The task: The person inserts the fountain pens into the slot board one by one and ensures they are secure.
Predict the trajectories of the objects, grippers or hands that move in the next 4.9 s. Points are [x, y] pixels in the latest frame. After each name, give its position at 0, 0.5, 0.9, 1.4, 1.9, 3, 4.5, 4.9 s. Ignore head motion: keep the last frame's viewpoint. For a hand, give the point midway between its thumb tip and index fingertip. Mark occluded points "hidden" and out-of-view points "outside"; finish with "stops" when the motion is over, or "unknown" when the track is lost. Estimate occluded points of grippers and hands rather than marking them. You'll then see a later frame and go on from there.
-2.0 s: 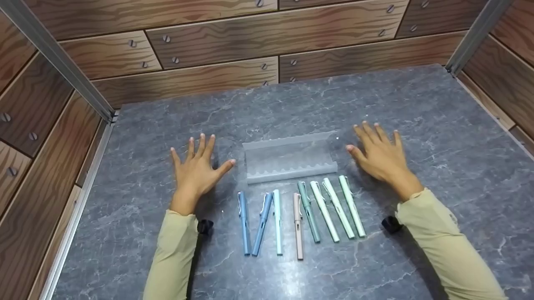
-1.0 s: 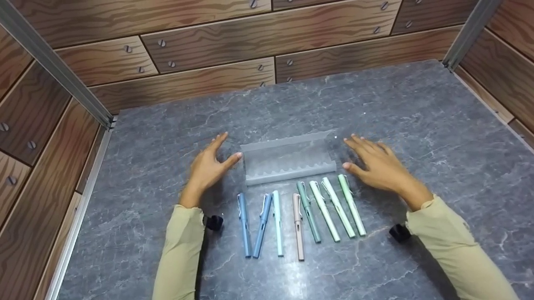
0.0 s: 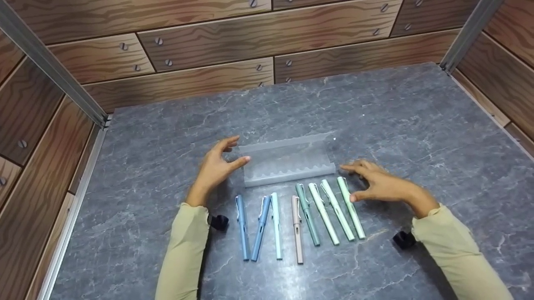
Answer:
light green fountain pen: [351, 208] [351, 208] [351, 208] [351, 208] [351, 208] [348, 207] [353, 195] [349, 195]

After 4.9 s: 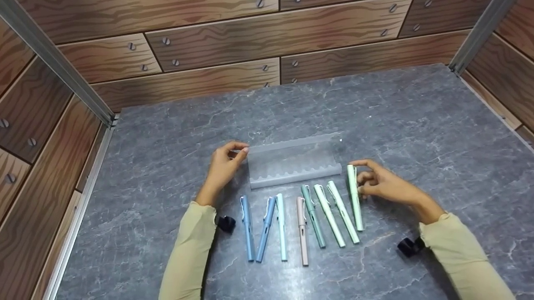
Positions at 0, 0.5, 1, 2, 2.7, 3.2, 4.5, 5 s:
light green fountain pen: [355, 197] [353, 190] [351, 180] [344, 162] [341, 151] [341, 144] [333, 142] [332, 143]
right hand: [360, 180] [361, 174] [358, 164] [351, 148] [348, 137] [349, 132] [339, 133] [337, 133]

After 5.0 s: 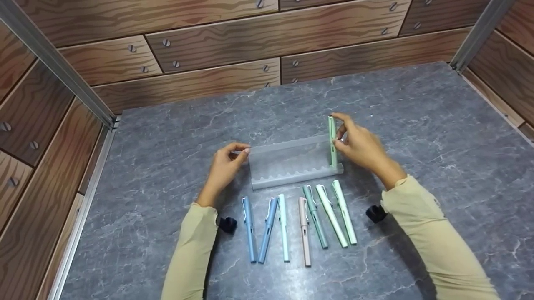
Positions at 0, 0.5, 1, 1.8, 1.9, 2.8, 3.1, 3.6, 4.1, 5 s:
right hand: [339, 133] [338, 133] [338, 134] [334, 156] [332, 160] [334, 186] [336, 191] stops

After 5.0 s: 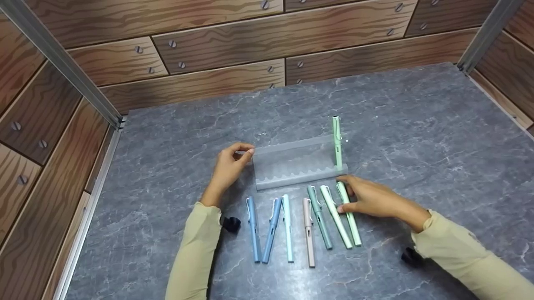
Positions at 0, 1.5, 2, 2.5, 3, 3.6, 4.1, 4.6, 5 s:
light green fountain pen: [349, 213] [352, 209] [350, 198] [349, 189] [347, 174] [340, 161] [336, 151] [335, 143] [333, 142]
right hand: [342, 196] [342, 191] [343, 181] [345, 172] [344, 157] [340, 145] [339, 137] [339, 131] [338, 131]

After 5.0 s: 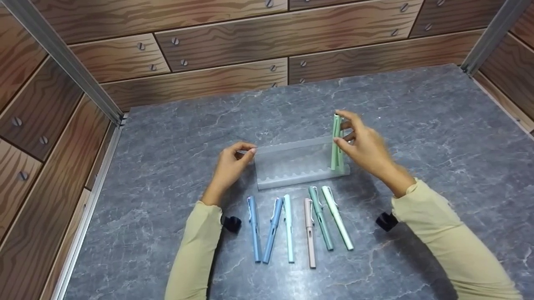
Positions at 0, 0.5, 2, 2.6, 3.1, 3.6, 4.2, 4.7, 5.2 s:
right hand: [341, 131] [340, 134] [334, 138] [335, 135] [335, 134] [335, 135] [336, 135] [333, 149] [327, 179]

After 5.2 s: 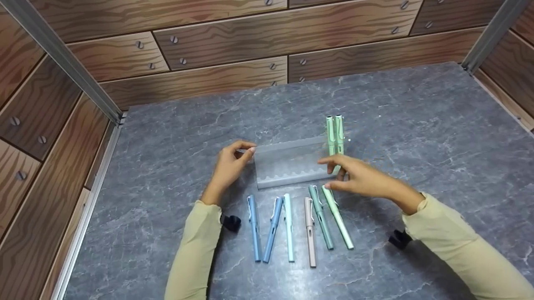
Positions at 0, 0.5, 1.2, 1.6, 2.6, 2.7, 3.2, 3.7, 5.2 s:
right hand: [327, 178] [335, 193] [338, 199] [336, 200] [335, 200] [335, 201] stops

